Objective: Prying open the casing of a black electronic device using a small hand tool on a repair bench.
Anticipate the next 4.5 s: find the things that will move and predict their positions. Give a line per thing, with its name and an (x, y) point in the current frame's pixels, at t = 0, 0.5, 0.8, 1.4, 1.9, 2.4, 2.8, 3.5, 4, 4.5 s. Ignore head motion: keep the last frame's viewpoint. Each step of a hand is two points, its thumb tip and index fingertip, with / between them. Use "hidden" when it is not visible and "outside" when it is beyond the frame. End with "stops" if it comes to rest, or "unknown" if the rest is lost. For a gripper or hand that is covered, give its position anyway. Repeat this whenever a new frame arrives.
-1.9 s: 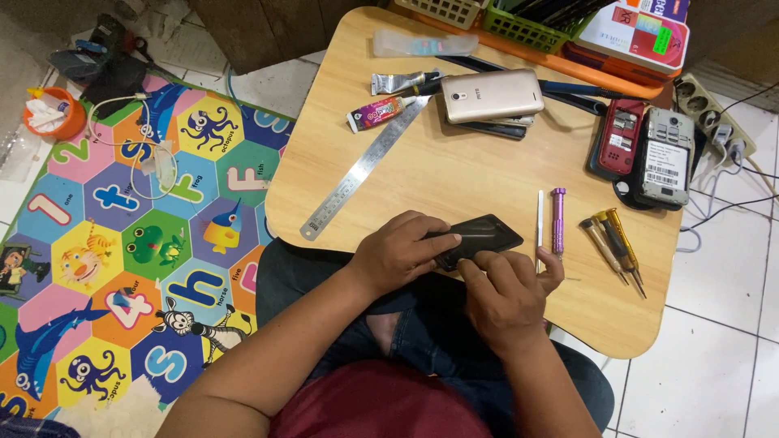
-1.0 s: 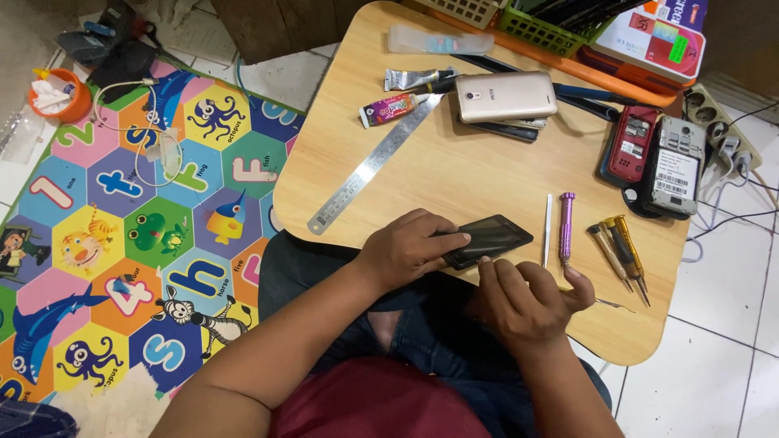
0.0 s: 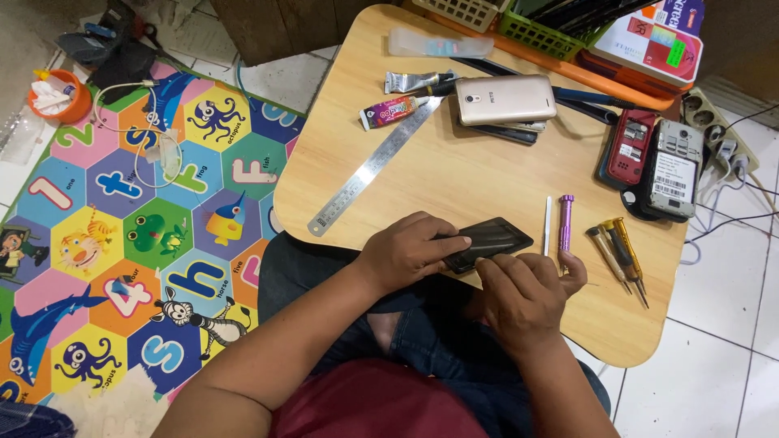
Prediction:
thin yellow-handled blade tool: (587, 283) (587, 285) (593, 287) (596, 297) (600, 284) (583, 293) hidden hidden (571, 284) (605, 288)
left hand: (456, 262)/(471, 241) (453, 263)/(470, 243) (453, 262)/(471, 242) (454, 265)/(472, 243) (452, 267)/(476, 243) (454, 287)/(470, 240) (460, 279)/(466, 240) (453, 275)/(462, 239) stops
right hand: (486, 266)/(477, 264) (479, 270)/(471, 268) (490, 267)/(479, 264) (483, 276)/(480, 270) (506, 265)/(497, 266) (492, 275)/(489, 269) (493, 271)/(493, 266) (495, 274)/(491, 269) (481, 277)/(484, 274) (521, 265)/(518, 270)

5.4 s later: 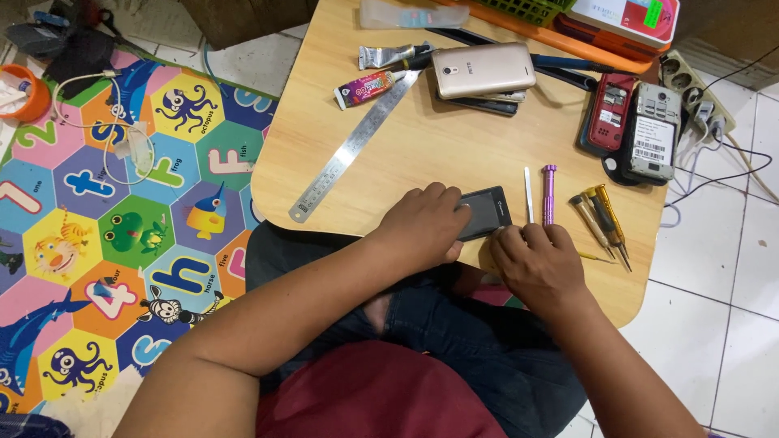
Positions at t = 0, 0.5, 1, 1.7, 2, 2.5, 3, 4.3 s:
black smartphone: (475, 213) (488, 207) (487, 209) (488, 207) (489, 214) (485, 214) (485, 216) (492, 233)
thin yellow-handled blade tool: (587, 255) (585, 254) (586, 257) (593, 253) (594, 257) (591, 275) (590, 273) (592, 286)
left hand: (456, 242)/(454, 219) (453, 234)/(455, 220) (461, 226)/(464, 205) (474, 223)/(467, 202) (475, 215)/(465, 208) (460, 212)/(468, 201) (458, 221)/(469, 202) (465, 240)/(491, 223)
right hand: (504, 237)/(504, 239) (506, 242)/(505, 239) (501, 243)/(504, 242) (509, 245)/(513, 243) (510, 249)/(513, 249) (510, 246)/(512, 245) (502, 252)/(506, 247) (503, 264)/(502, 259)

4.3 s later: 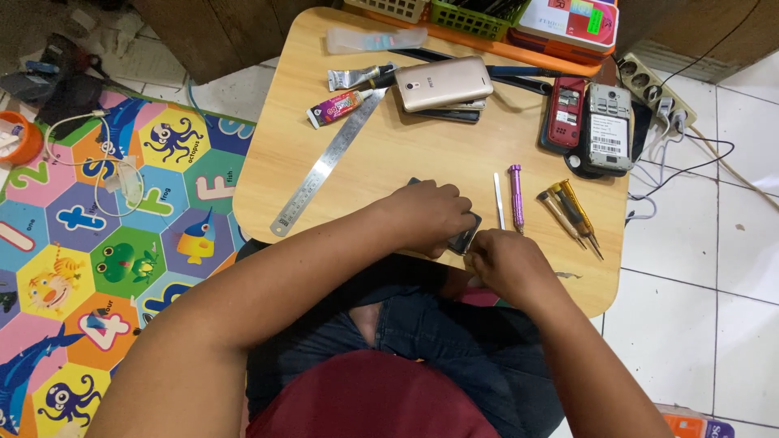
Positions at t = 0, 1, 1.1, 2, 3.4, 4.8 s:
black smartphone: (464, 232) (464, 234) (464, 234) (419, 196) (468, 237) (467, 229)
thin yellow-handled blade tool: (560, 274) (551, 280) (552, 279) (550, 276) (566, 265) (575, 252)
left hand: (439, 241)/(461, 223) (438, 242)/(462, 224) (438, 241)/(462, 224) (458, 245)/(459, 234) (454, 238)/(463, 218) (456, 231)/(463, 223)
right hand: (476, 260)/(475, 257) (473, 271)/(476, 256) (473, 270)/(476, 257) (471, 266)/(477, 264) (491, 254)/(487, 245) (499, 241)/(489, 243)

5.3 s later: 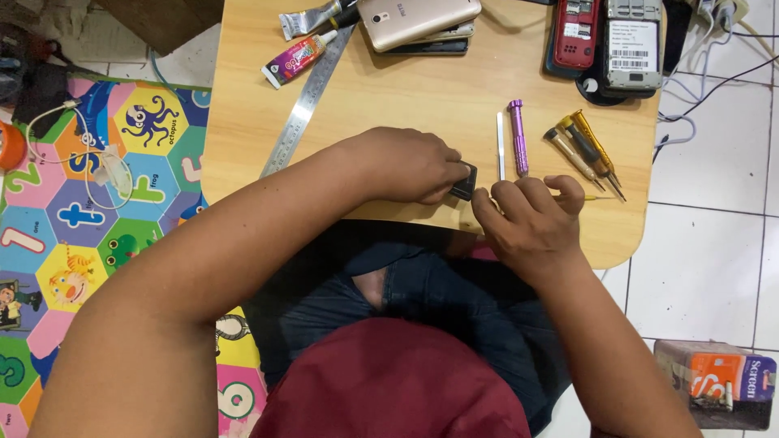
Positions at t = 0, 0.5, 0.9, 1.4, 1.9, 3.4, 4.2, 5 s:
black smartphone: (461, 181) (462, 183) (464, 182) (455, 180) (449, 181) (455, 174) (468, 171) (432, 171)
thin yellow-handled blade tool: (589, 197) (577, 190) (538, 146) (499, 101) (509, 119) stops
flat silver metal pry tool: (500, 151) (500, 151) (500, 151) (492, 143) (484, 137) (508, 221) (490, 228) (509, 225)
left hand: (446, 184)/(450, 176) (444, 185)/(446, 177) (449, 190)/(451, 174) (446, 200)/(458, 172) (418, 196)/(437, 173) (420, 190)/(430, 172) (450, 190)/(456, 166) (453, 194)/(468, 167)
right hand: (490, 199)/(485, 201) (484, 197)/(489, 208) (520, 184)/(512, 183) (493, 133)/(503, 121) (496, 178)/(497, 163) (506, 217)/(498, 214) (490, 226)/(485, 223) (512, 220)/(504, 221)

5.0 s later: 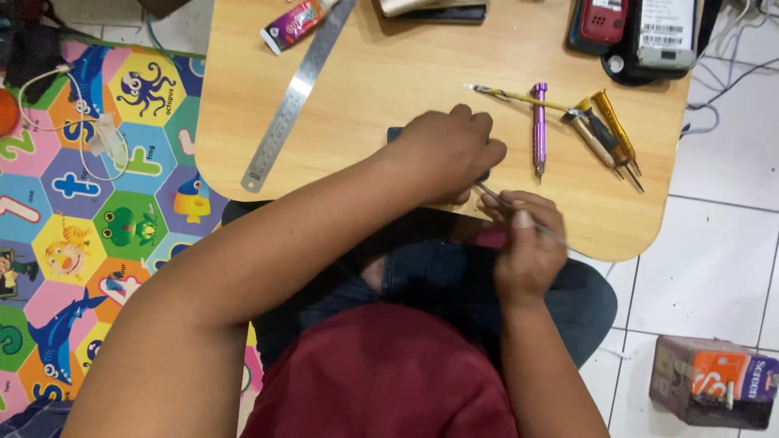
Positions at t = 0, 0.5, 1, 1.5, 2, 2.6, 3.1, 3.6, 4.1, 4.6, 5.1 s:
black smartphone: (441, 155) (464, 164) (456, 186) (459, 194) (457, 203) (457, 221) (445, 228) (453, 185) (452, 182) (454, 162) (469, 147)
black phone back cover: hidden hidden hidden hidden hidden hidden (446, 225) (454, 183) (453, 179) (454, 161) (471, 144)
flat silver metal pry tool: (521, 215) (515, 216) (528, 219) (599, 242) (573, 256) (585, 258) (595, 219) (584, 176) (586, 168) (579, 155) (574, 153)
left hand: (462, 180)/(480, 151) (442, 183)/(470, 163) (441, 201)/(472, 171) (453, 210)/(490, 188) (455, 213)/(491, 200) (452, 226)/(490, 222) (471, 199)/(497, 228) (480, 149)/(514, 175) (475, 142)/(519, 162) (484, 142)/(503, 140) (461, 192)/(483, 95)
right hand: (525, 210)/(516, 211) (518, 213)/(509, 213) (503, 213)/(516, 215) (576, 235)/(586, 234) (541, 247)/(552, 244) (548, 255)/(555, 251) (564, 223)/(577, 220) (565, 177)/(578, 172) (562, 167)/(583, 160) (559, 151)/(574, 146) (555, 142)/(570, 142)

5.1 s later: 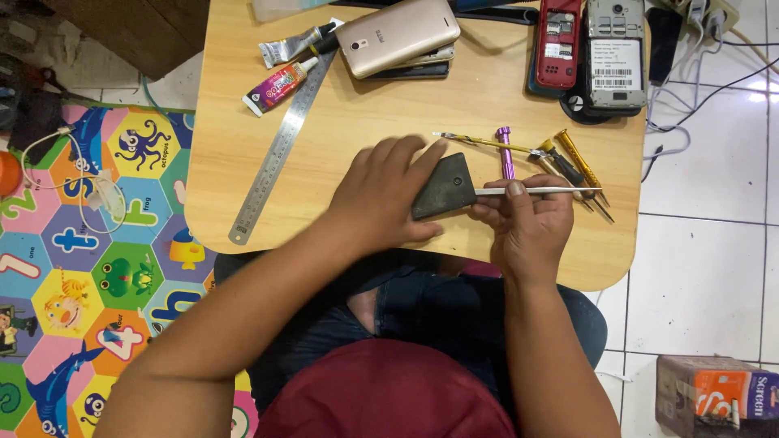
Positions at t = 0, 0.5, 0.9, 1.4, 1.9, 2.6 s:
black smartphone: (438, 190) (431, 192) (432, 189) (435, 191) (430, 194) (419, 193)
black phone back cover: (439, 187) (433, 189) (433, 188) (436, 190) (433, 193) (370, 118)
flat silver metal pry tool: (536, 191) (528, 207) (533, 216) (535, 219) (513, 216) (476, 227)
left hand: (434, 232)/(445, 143) (429, 223)/(425, 161) (431, 216)/(424, 162) (434, 221)/(427, 162) (430, 225)/(420, 165) (338, 95)/(384, 123)
right hand: (516, 182)/(531, 180) (518, 200)/(528, 199) (513, 203)/(526, 206) (527, 207)/(538, 208) (511, 212)/(518, 223) (476, 220)/(473, 212)

